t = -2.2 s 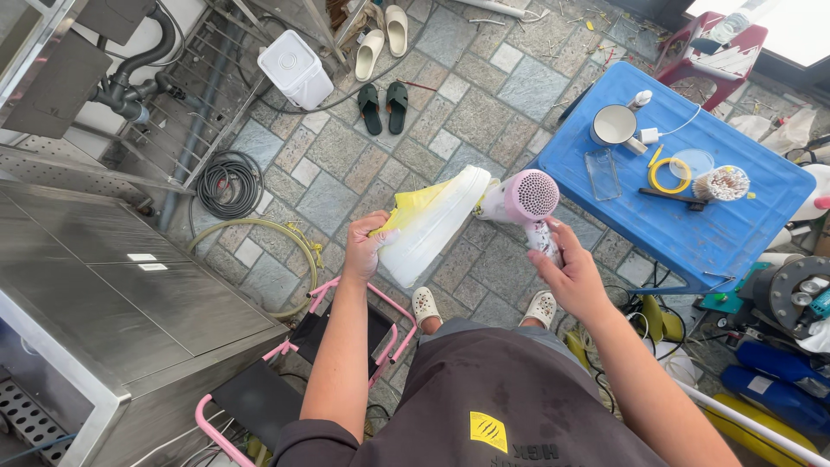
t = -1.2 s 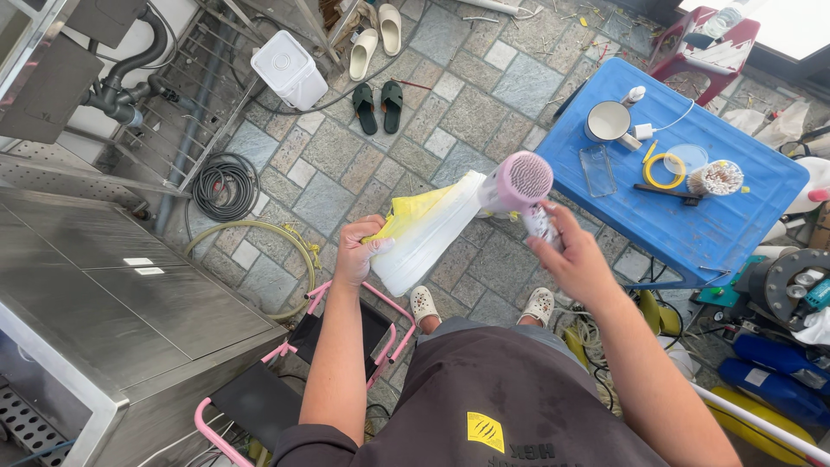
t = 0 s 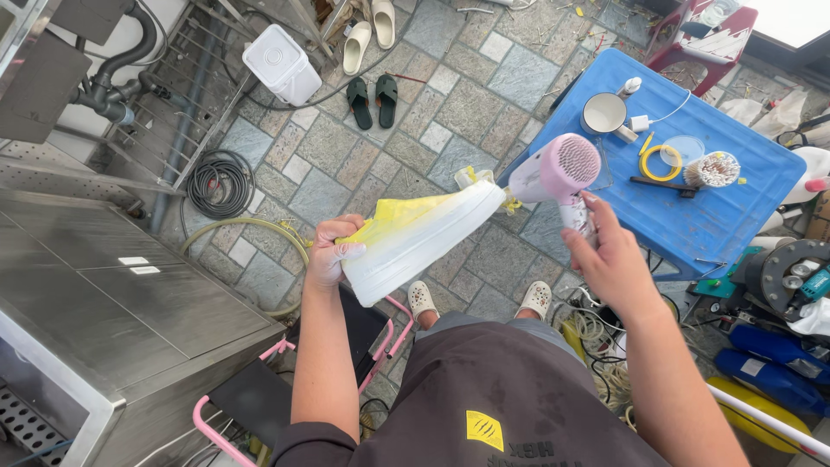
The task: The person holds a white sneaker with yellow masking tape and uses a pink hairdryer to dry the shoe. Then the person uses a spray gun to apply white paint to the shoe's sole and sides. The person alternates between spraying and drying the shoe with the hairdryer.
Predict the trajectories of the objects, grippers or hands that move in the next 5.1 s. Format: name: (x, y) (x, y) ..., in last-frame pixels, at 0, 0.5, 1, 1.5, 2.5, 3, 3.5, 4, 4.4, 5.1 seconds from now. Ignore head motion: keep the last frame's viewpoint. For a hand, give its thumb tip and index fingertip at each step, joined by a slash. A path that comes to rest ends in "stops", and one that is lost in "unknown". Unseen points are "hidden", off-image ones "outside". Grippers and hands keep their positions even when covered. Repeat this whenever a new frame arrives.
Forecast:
white sneaker with yellow masking tape: (415, 237) (420, 229) (450, 214) (466, 219) (455, 216) (449, 216) (465, 222) stops
pink and white hairdryer: (556, 173) (509, 216) (667, 221) (669, 217) (622, 243) (577, 255) (538, 338) (516, 339) (514, 335) (518, 332)
left hand: (360, 251)/(356, 253) (371, 245)/(367, 246) (388, 268)/(378, 265) (394, 295)/(391, 289) (392, 283)/(385, 276) (402, 274)/(392, 266) (414, 283)/(401, 277) stops
right hand: (566, 235)/(579, 196) (535, 283)/(535, 241) (567, 243)/(598, 225) (599, 248)/(579, 216) (585, 265)/(599, 228) (561, 298)/(559, 253) (518, 325)/(536, 306) (511, 327)/(518, 307) stops

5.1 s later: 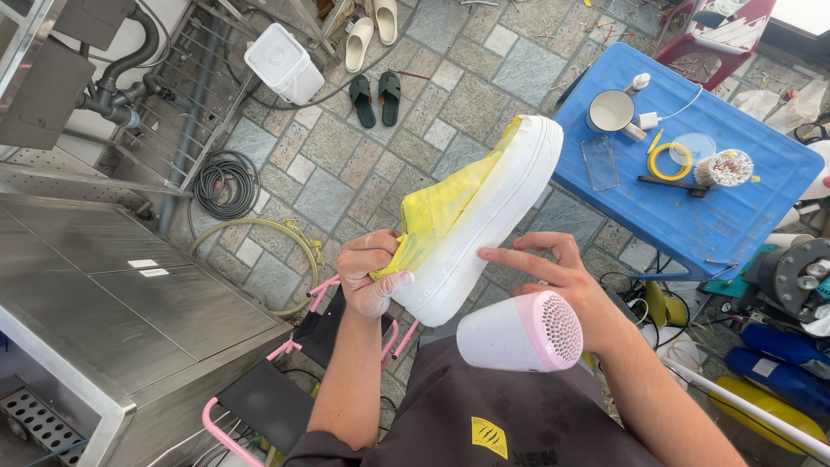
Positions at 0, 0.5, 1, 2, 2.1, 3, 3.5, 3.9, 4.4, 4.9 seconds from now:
white sneaker with yellow masking tape: (469, 221) (469, 219) (470, 220) (465, 216) (467, 217) (464, 216) (465, 216) (456, 213) (453, 209) (429, 223)
pink and white hairdryer: (521, 333) (524, 335) (542, 337) (530, 322) (536, 333) (552, 316) (540, 309) (581, 284) (544, 256) (611, 204)
left hand: (412, 281)/(398, 275) (410, 278)/(398, 273) (410, 278)/(394, 273) (410, 272)/(398, 268) (412, 272)/(399, 267) (415, 271)/(402, 266) (413, 270)/(403, 265) (409, 263)/(394, 262) (413, 260)/(396, 258) (409, 225)/(401, 229)
right hand: (511, 322)/(524, 310) (513, 324)/(520, 311) (508, 311)/(506, 299) (511, 306)/(489, 254) (508, 303)/(478, 270) (508, 295)/(490, 257) (507, 310)/(494, 247) (544, 294)/(538, 269) (553, 286)/(548, 265) (584, 230)/(591, 212)

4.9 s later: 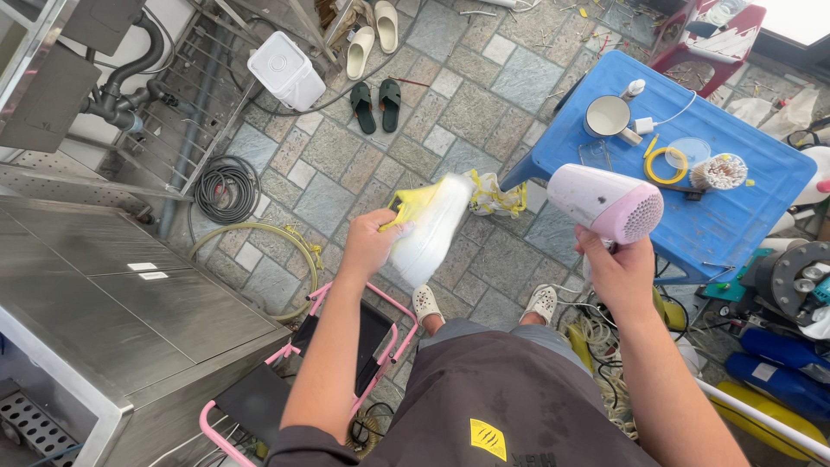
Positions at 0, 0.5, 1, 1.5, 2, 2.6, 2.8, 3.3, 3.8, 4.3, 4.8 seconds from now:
white sneaker with yellow masking tape: (427, 227) (336, 337) (390, 245) (475, 186) (484, 184) (488, 191) (488, 195) (486, 195) (485, 197) stops
pink and white hairdryer: (604, 205) (616, 239) (576, 272) (571, 312) (561, 341) (507, 307) (505, 305) (501, 306) (499, 313) (502, 313) (513, 302)
left hand: (407, 229)/(399, 233) (347, 301)/(340, 290) (374, 261)/(365, 260) (438, 226)/(437, 217) (438, 231)/(435, 220) (440, 237)/(438, 225) stops
right hand: (578, 231)/(585, 213) (598, 261)/(603, 247) (566, 293)/(571, 266) (580, 315)/(581, 281) (562, 352)/(551, 299) (520, 307)/(504, 221) (518, 307)/(499, 221) (511, 311)/(489, 229) (509, 321)/(476, 252) (511, 322)/(480, 244) (519, 318)/(491, 239)

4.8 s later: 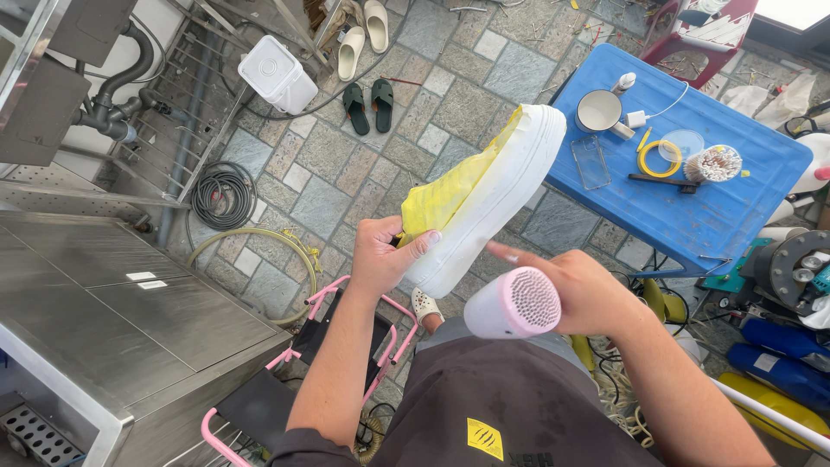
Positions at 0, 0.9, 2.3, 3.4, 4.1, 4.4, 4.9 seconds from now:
white sneaker with yellow masking tape: (479, 200) (478, 201) (452, 187) (453, 198) (456, 219) (446, 219) (455, 224)
pink and white hairdryer: (514, 305) (510, 292) (559, 221) (575, 205) (620, 206) (556, 272) (626, 281)
left hand: (436, 238)/(432, 230) (436, 239)/(432, 232) (422, 217)/(422, 211) (421, 227)/(420, 227) (427, 259)/(413, 262) (426, 238)/(422, 238) (439, 234)/(437, 243)
right hand: (520, 320)/(490, 241) (518, 314)/(491, 229) (563, 256)/(561, 235) (567, 243)/(572, 223) (623, 258)/(640, 226) (582, 300)/(589, 264) (628, 320)/(638, 300)

